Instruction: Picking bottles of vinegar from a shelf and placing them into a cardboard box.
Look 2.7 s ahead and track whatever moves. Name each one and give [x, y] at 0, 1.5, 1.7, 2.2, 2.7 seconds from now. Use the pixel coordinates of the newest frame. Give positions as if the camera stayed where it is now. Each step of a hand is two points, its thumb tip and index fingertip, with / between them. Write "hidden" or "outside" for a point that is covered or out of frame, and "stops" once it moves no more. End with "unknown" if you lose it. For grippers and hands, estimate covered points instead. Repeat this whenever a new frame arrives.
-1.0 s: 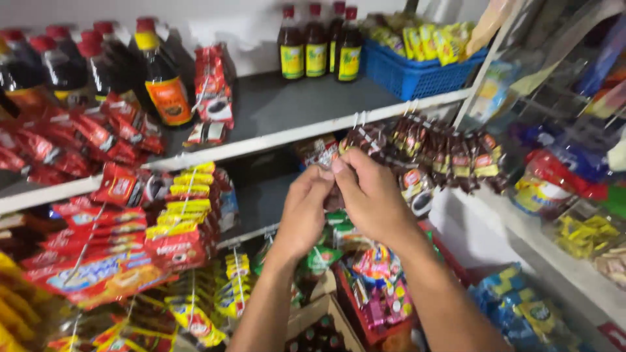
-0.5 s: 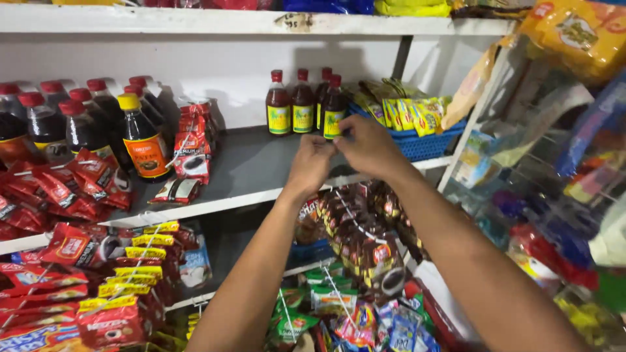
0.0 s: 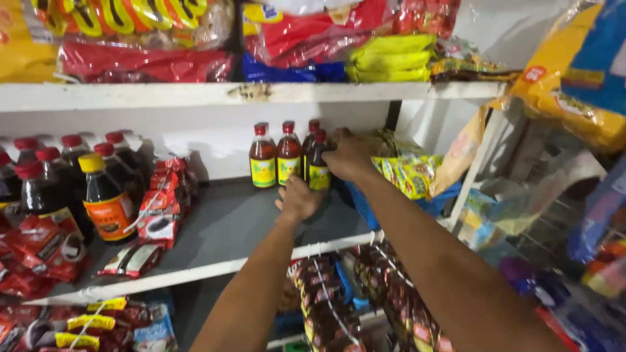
dark vinegar bottle with red cap and yellow label: [318, 164] [283, 228] [227, 300] outside outside
left hand: [327, 191]/[293, 176] [286, 282]/[294, 256] outside/[230, 351] outside outside
right hand: [324, 154]/[334, 133] [249, 197]/[266, 193] [153, 281]/[172, 276] outside outside

